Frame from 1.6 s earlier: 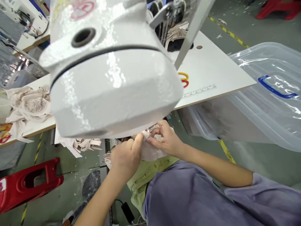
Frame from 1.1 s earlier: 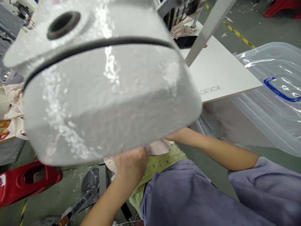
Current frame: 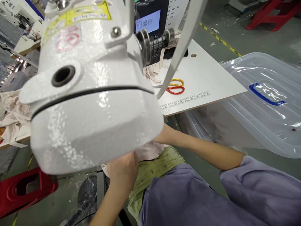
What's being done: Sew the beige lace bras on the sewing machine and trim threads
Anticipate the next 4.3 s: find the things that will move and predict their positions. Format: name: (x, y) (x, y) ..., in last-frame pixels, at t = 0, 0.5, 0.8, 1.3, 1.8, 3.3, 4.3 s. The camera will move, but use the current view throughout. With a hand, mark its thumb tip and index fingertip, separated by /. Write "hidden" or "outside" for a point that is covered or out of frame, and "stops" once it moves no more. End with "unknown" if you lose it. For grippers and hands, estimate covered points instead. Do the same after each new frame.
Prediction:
beige lace bra: (148, 151) (146, 148) (146, 154) (130, 184) (134, 170) (140, 168) (138, 169)
red and yellow scissors: (173, 87) (173, 87) (173, 87) hidden hidden (173, 144) (149, 170)
left hand: (129, 151)/(131, 138) (130, 149)/(131, 144) (134, 154)/(134, 153) (113, 172)/(117, 173) (126, 160)/(131, 161) (128, 158)/(134, 160) (131, 158)/(135, 162)
right hand: (141, 132)/(131, 125) (141, 133)/(134, 122) (148, 148)/(149, 148) (119, 169)/(119, 165) (135, 166)/(135, 163) (177, 145)/(172, 134) (156, 173)/(149, 160)

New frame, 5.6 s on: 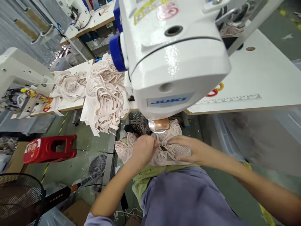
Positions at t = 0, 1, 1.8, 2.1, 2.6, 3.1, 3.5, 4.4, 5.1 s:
beige lace bra: (158, 149) (173, 129) (172, 129) (166, 130) (166, 130) (170, 130) (173, 138) (163, 151) (156, 150)
left hand: (156, 141)/(154, 146) (161, 127)/(161, 123) (157, 127)/(157, 124) (153, 127)/(153, 124) (156, 127)/(158, 125) (159, 128)/(161, 126) (163, 138)/(161, 131) (170, 154)/(169, 164) (157, 151)/(158, 151)
right hand: (175, 150)/(170, 140) (165, 106)/(171, 106) (164, 105)/(162, 104) (162, 107)/(163, 108) (166, 110)/(168, 112) (167, 105)/(165, 106) (178, 129)/(175, 129) (182, 140)/(172, 135) (175, 130)/(178, 130)

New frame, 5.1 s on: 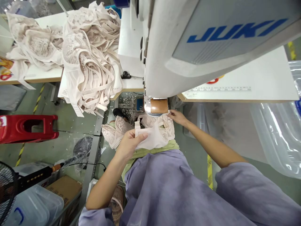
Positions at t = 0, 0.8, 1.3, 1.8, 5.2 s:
beige lace bra: (146, 133) (177, 135) (170, 132) (158, 131) (173, 115)
beige bra strap: hidden hidden (200, 34) (202, 91) hidden
left hand: (150, 134)/(150, 134) (186, 125)/(182, 131) (172, 121)/(166, 133) (158, 123)/(151, 133) (160, 105)/(161, 105)
right hand: (165, 114)/(168, 115) (207, 56)/(208, 54) (197, 39)/(202, 42) (192, 99)/(181, 105) (170, 77)/(169, 75)

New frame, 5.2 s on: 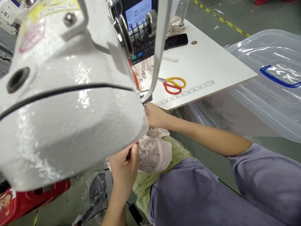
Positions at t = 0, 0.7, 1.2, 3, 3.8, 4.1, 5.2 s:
beige lace bra: (150, 151) (149, 146) (150, 144) (146, 149) (143, 150) (152, 155) (137, 170)
beige bra strap: hidden hidden hidden hidden (142, 129) (138, 138) (89, 181)
left hand: (134, 146)/(138, 143) (134, 148)/(137, 141) (147, 148)/(137, 137) unknown

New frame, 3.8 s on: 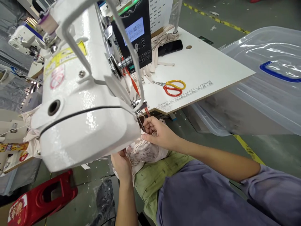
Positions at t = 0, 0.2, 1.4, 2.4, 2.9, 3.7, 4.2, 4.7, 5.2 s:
beige lace bra: (145, 152) (153, 157) (141, 173) (140, 167) (129, 169) (138, 170) (140, 163) (143, 159) (146, 157)
beige bra strap: (142, 132) (139, 141) (96, 185) (126, 147) (129, 151) (159, 173) (151, 161) (157, 157) (160, 159)
left hand: (115, 144)/(125, 151) (117, 150)/(126, 147) (66, 185)/(69, 188) unknown
right hand: (141, 137)/(143, 127) (146, 140)/(147, 135) (169, 151)/(169, 151) (149, 150)/(153, 150) (142, 161)/(147, 160) (158, 177)/(160, 171) (154, 162)/(152, 162) (156, 161)/(156, 161) (158, 162)/(160, 163)

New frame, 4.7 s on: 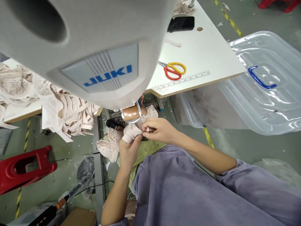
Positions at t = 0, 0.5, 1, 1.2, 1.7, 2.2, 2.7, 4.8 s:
beige lace bra: (133, 131) (135, 130) (137, 130) (134, 129) (136, 127) (139, 129) (138, 129) (121, 121)
beige bra strap: (147, 129) (149, 132) (150, 131) (150, 127) (150, 132) (153, 131) (156, 128) (138, 110)
left hand: (142, 134)/(143, 131) (145, 135)/(145, 132) (144, 133)/(145, 132) (140, 131)/(142, 131) (142, 130)/(143, 127) (147, 136)/(149, 131) (145, 133)/(145, 129) (132, 133)/(133, 118)
right hand: (145, 133)/(145, 134) (147, 135)/(148, 136) (149, 133)/(147, 133) (153, 128)/(150, 128) (153, 134)/(156, 131) (154, 135)/(152, 132) (154, 132)/(154, 134) unknown

